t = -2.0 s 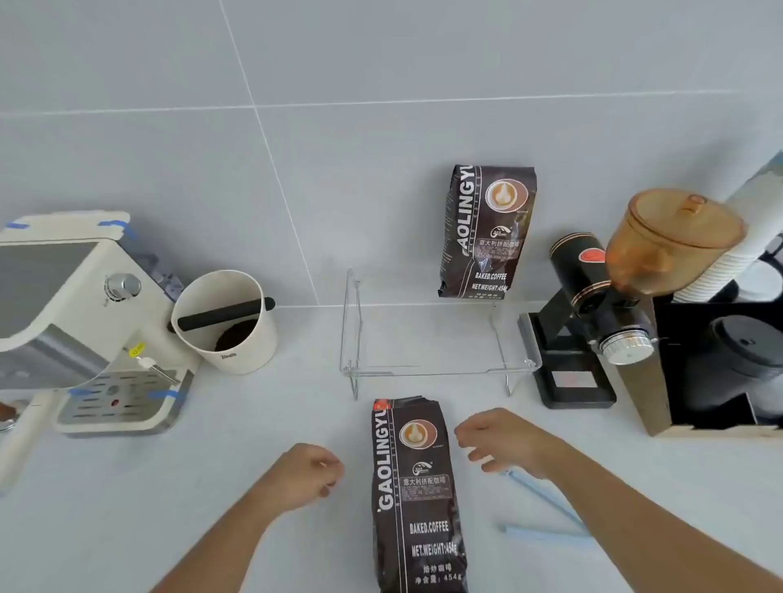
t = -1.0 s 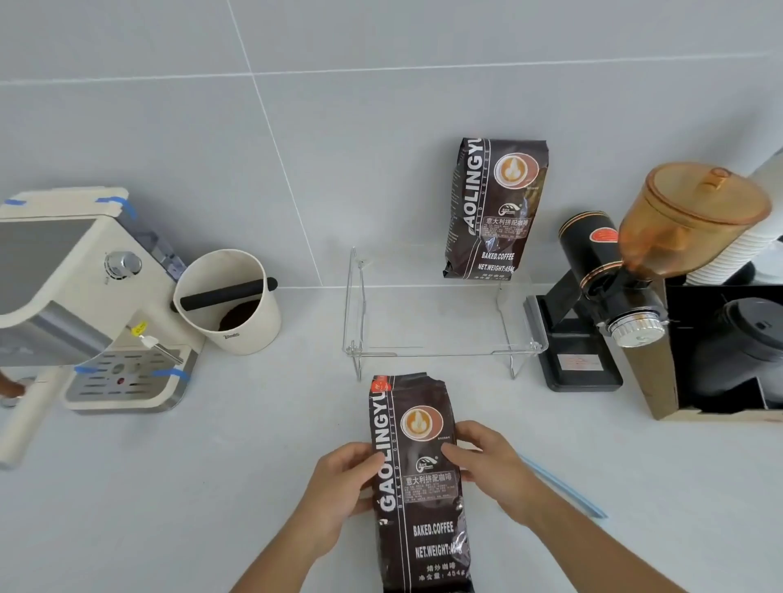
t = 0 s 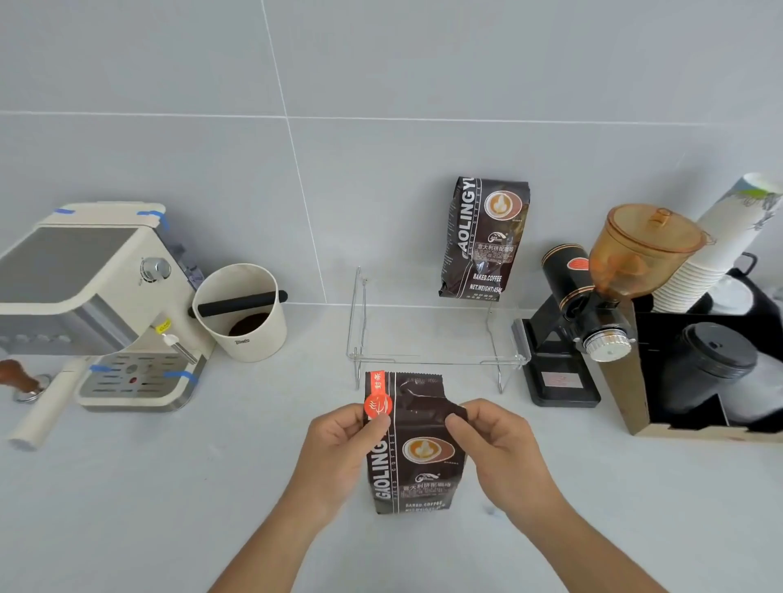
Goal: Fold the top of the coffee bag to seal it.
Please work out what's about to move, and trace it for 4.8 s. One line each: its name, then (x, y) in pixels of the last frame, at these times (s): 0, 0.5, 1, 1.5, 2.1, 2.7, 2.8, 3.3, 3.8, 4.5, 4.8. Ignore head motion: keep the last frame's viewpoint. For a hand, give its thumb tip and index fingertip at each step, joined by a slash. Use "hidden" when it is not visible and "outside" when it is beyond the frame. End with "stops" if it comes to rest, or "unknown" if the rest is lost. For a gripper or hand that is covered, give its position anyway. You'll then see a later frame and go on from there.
left hand: (386, 418)/(395, 424) (387, 395)/(396, 403) (390, 400)/(393, 389) (390, 402)/(394, 368) (404, 402)/(414, 403) (392, 406)/(393, 412) (395, 405)/(393, 411) (396, 429)/(401, 401) (390, 431)/(397, 424) (404, 421)/(398, 434) (384, 421)/(395, 424)
right hand: (449, 420)/(445, 433) (446, 402)/(447, 385) (451, 399)/(441, 382) (432, 404)/(426, 388) (430, 406)/(422, 408) (430, 401)/(428, 407) (431, 402)/(431, 405) (430, 396)/(425, 393) (426, 432)/(416, 429) (439, 420)/(437, 427) (452, 418)/(445, 427)

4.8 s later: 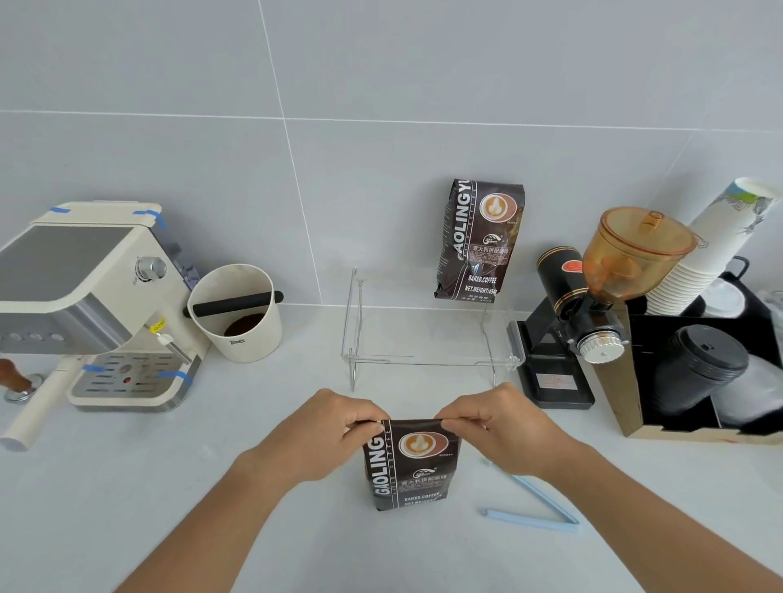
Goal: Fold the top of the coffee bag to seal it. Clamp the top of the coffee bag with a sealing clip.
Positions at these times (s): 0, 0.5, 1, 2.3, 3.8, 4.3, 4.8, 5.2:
light blue sealing clip: (533, 504) (533, 504) (538, 502) (426, 410) (400, 407) (395, 412) (394, 422) (395, 425)
left hand: (378, 421)/(388, 424) (372, 429)/(379, 434) (374, 433)/(381, 429) (361, 424)/(381, 411) (363, 425)/(338, 399) (367, 440)/(362, 386) (358, 425)/(330, 418) (361, 425)/(330, 427)
right hand: (446, 419)/(438, 427) (508, 422)/(499, 411) (568, 515)/(571, 526) (466, 402)/(462, 407) (451, 427)/(438, 414) (452, 423)/(442, 412) (450, 422)/(440, 411) (453, 423)/(445, 417)

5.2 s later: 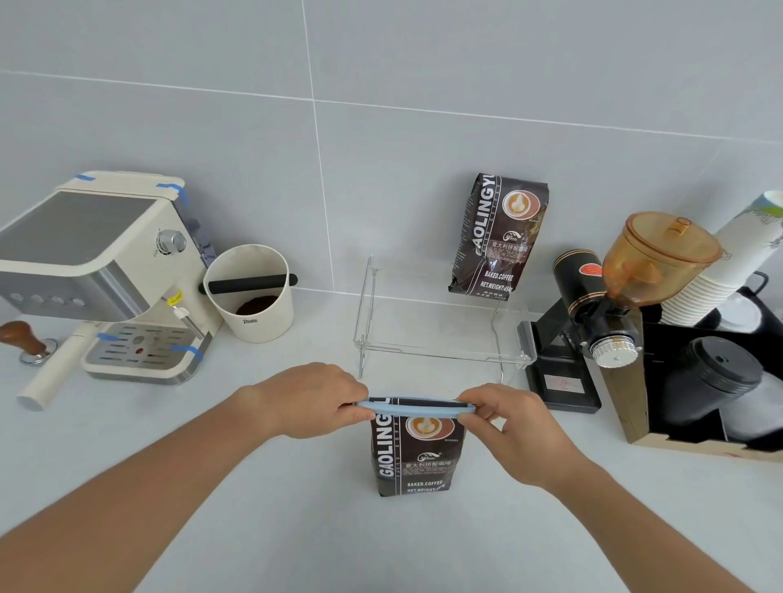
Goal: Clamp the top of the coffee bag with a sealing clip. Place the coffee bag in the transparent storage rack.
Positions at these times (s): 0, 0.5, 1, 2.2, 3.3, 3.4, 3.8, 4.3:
dark brown coffee bag: (417, 447) (416, 447) (415, 444) (424, 332) (421, 187) (418, 197) (412, 225) (413, 223)
light blue sealing clip: (415, 408) (411, 404) (410, 398) (422, 261) (420, 124) (416, 137) (410, 180) (412, 170)
left hand: (373, 409)/(342, 409) (375, 418)/(370, 417) (379, 459)/(380, 432) (384, 349)/(386, 341) (386, 201)/(393, 185) (385, 210)/(392, 197) (386, 238)/(390, 224) (391, 228)/(394, 213)
right hand: (465, 414)/(457, 408) (462, 424)/(451, 404) (450, 455)/(446, 445) (468, 345)/(452, 326) (448, 196)/(440, 177) (444, 205)/(435, 185) (436, 238)/(425, 219) (438, 230)/(427, 211)

